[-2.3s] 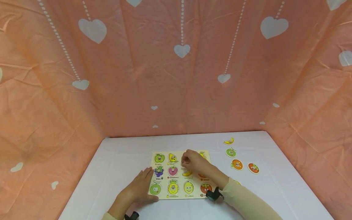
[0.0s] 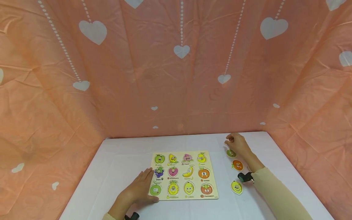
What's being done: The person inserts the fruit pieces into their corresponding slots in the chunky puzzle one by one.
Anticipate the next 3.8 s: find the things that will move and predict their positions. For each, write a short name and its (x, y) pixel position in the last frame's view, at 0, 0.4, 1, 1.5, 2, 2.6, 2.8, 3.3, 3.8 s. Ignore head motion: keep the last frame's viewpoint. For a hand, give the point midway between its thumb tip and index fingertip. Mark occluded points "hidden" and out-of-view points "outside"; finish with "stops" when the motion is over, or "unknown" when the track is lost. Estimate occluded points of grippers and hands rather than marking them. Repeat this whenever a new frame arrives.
yellow banana puzzle piece: (229, 143) (229, 143) (229, 143) (228, 144) (227, 143) (224, 144) (222, 145) (215, 147) (211, 149)
right hand: (224, 141) (229, 141) (229, 142) (229, 144) (229, 144) (224, 144) (222, 145) (216, 147) (213, 150)

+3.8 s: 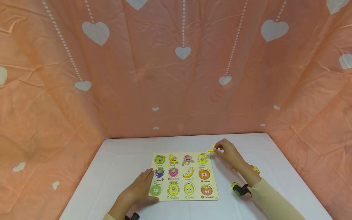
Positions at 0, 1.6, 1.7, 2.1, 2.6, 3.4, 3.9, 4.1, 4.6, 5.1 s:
yellow banana puzzle piece: (212, 150) (199, 164) (198, 165) (194, 169) (191, 173) (188, 175) stops
right hand: (213, 151) (200, 164) (199, 165) (195, 168) (191, 172) (189, 174) stops

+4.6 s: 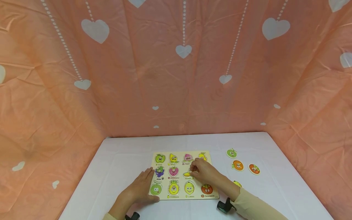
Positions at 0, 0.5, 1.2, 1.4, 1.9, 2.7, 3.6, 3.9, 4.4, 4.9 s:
right hand: (188, 174) (189, 174) (198, 171) (202, 170) (210, 167) (223, 164) (235, 165) stops

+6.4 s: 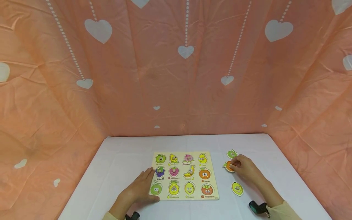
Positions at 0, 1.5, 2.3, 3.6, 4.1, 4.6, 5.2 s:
orange fruit puzzle piece: (230, 167) (214, 170) (207, 173) stops
right hand: (228, 167) (213, 170) (206, 173) (203, 175) (203, 175) (203, 175) (211, 169)

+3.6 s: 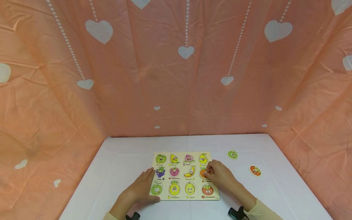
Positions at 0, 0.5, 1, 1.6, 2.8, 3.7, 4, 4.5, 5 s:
right hand: (204, 175) (203, 175) (204, 175) (212, 169) (231, 157) stops

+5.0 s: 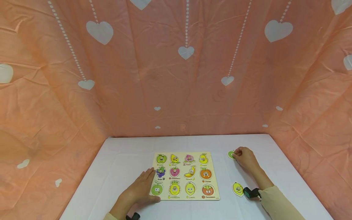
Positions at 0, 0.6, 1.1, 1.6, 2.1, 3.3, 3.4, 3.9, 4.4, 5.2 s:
green melon puzzle piece: (232, 155) (226, 156) (219, 155) (212, 157) (203, 159) (182, 172) (180, 172) (172, 176) (164, 181) (159, 187)
right hand: (232, 156) (226, 155) (219, 156) (212, 157) (203, 160) (182, 172) (180, 173) (171, 176) (163, 181) (157, 186)

